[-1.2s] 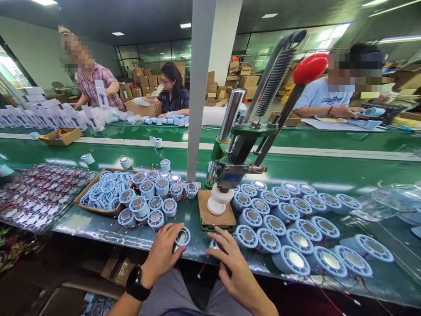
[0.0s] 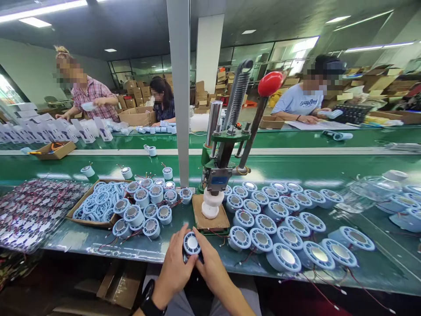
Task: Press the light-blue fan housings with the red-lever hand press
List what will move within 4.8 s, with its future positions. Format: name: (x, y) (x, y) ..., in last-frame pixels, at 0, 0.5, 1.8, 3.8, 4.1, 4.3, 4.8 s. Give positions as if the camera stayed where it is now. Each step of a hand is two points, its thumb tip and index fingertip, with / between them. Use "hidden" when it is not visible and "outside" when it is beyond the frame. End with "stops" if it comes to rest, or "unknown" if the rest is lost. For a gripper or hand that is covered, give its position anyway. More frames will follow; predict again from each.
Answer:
light-blue fan housing: (191, 246) (197, 207) (210, 209) hidden hidden hidden hidden
light-blue grille ring: (191, 242) (197, 203) hidden hidden hidden hidden hidden
light-blue fan housing: hidden hidden hidden hidden hidden (238, 243) (198, 246)
light-blue grille ring: hidden hidden hidden (184, 234) (183, 236) (183, 236) (193, 242)
left hand: (192, 254)/(189, 227) (200, 213)/(197, 197) (197, 229)/(191, 206) (183, 239)/(187, 236) (182, 247)/(183, 225) (185, 245)/(185, 227) (189, 251)/(188, 227)
right hand: (199, 258)/(190, 229) (265, 66)/(254, 67) (257, 137)/(279, 99) unknown

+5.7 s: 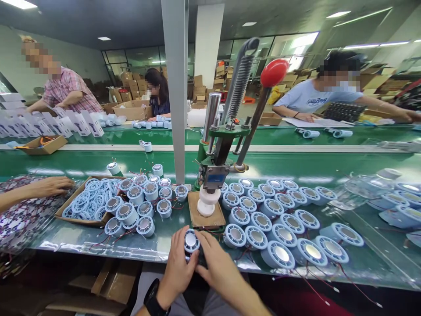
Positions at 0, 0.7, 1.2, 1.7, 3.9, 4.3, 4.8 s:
red-knobbed press lever: (258, 114) (251, 121) (281, 145) (265, 131) (257, 115) stops
light-blue fan housing: (191, 244) (198, 201) (205, 203) (202, 205) hidden hidden hidden
light-blue grille ring: (191, 240) (198, 198) hidden hidden hidden hidden hidden
light-blue fan housing: hidden hidden hidden hidden hidden (204, 252) (193, 244)
light-blue grille ring: hidden hidden hidden hidden (176, 238) (175, 237) (190, 240)
left hand: (193, 248)/(189, 227) (208, 205)/(201, 189) (212, 209)/(203, 188) (207, 218)/(199, 193) (173, 244)/(179, 227) (177, 244)/(178, 227) (188, 251)/(192, 226)
right hand: (202, 251)/(195, 226) (268, 52)/(247, 74) (310, 94)/(268, 111) (280, 113)/(291, 74) unknown

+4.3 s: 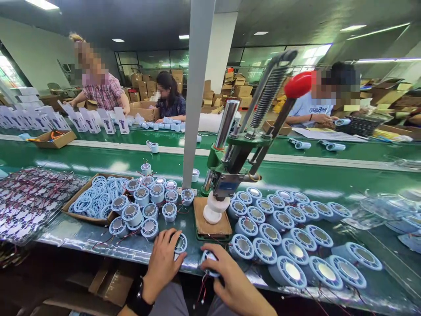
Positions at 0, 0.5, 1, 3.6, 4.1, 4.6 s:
light-blue fan housing: (210, 262) (199, 253) (195, 251) (232, 217) outside (353, 259)
light-blue grille ring: (179, 243) (196, 248) (194, 247) (232, 214) outside (355, 256)
left hand: (180, 251)/(182, 233) (193, 260)/(198, 234) (188, 260)/(195, 231) (91, 186)/(95, 191) unknown
right hand: (226, 286)/(202, 274) (198, 260)/(197, 235) (197, 258)/(203, 232) (212, 213)/(228, 202) (396, 294)/outside (360, 260)/(361, 252)

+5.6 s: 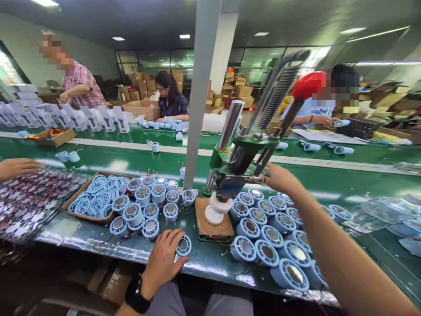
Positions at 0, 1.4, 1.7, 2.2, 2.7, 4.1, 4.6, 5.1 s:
red-knobbed press lever: (285, 125) (285, 125) (285, 125) (283, 133) (307, 222) (281, 126) stops
light-blue fan housing: hidden (199, 253) (200, 212) (215, 213) (214, 209) (377, 223) hidden hidden
light-blue grille ring: (183, 246) (199, 248) (201, 208) hidden hidden (379, 220) hidden hidden
left hand: (183, 255)/(185, 234) (201, 257)/(198, 234) (208, 218)/(203, 201) (225, 217)/(221, 202) (219, 222)/(207, 192) unknown

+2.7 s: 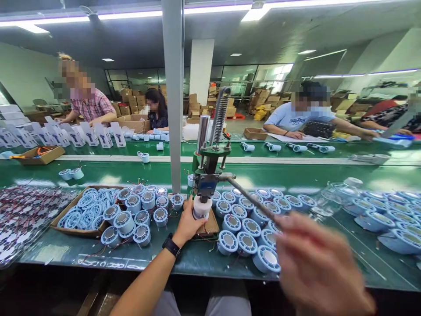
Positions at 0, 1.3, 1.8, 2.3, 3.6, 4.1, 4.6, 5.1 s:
red-knobbed press lever: (262, 207) (240, 135) stops
light-blue fan housing: (201, 211) (329, 208) hidden hidden hidden hidden hidden hidden
light-blue grille ring: hidden hidden (177, 249) (178, 245) (167, 248) stops
right hand: (264, 228)/(259, 223) (327, 212)/(335, 203) unknown

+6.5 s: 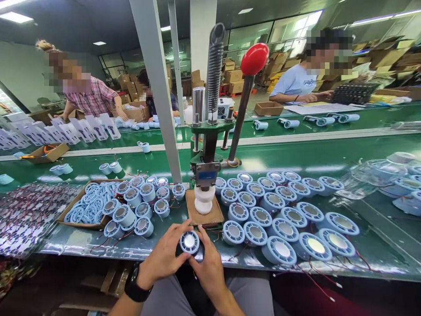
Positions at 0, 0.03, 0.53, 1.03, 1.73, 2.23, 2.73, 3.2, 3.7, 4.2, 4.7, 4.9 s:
red-knobbed press lever: (243, 107) (243, 107) (243, 107) (236, 117) (249, 122) (280, 199) (238, 116) (241, 111) stops
light-blue fan housing: (191, 246) (191, 246) (192, 243) (198, 201) (202, 204) (201, 204) (201, 204) (205, 204) hidden hidden hidden hidden
light-blue grille ring: (189, 242) (189, 242) (192, 239) (196, 197) hidden hidden hidden hidden hidden hidden hidden hidden
light-blue fan housing: (162, 209) (162, 209) (162, 209) (162, 209) (162, 209) (160, 208) (173, 221) (181, 219) (181, 219) (181, 219) (177, 235) (189, 246)
light-blue grille ring: hidden hidden hidden hidden hidden hidden hidden hidden (101, 214) (70, 219) (160, 246) (161, 246)
left hand: (184, 254)/(191, 222) (185, 254)/(191, 222) (194, 252)/(189, 228) (204, 208)/(199, 190) (211, 209)/(207, 193) (178, 228)/(173, 206) (186, 254)/(186, 228) (94, 217)/(95, 216) (98, 215)/(98, 213) (77, 217)/(76, 213) (157, 246)/(161, 237) (160, 254)/(162, 237)
right hand: (193, 250)/(198, 226) (193, 250)/(197, 227) (230, 183)/(223, 150) (239, 53)/(222, 69) (273, 55)/(240, 70) (302, 185)/(268, 167) (242, 98)/(256, 54) (195, 202)/(214, 186) unknown

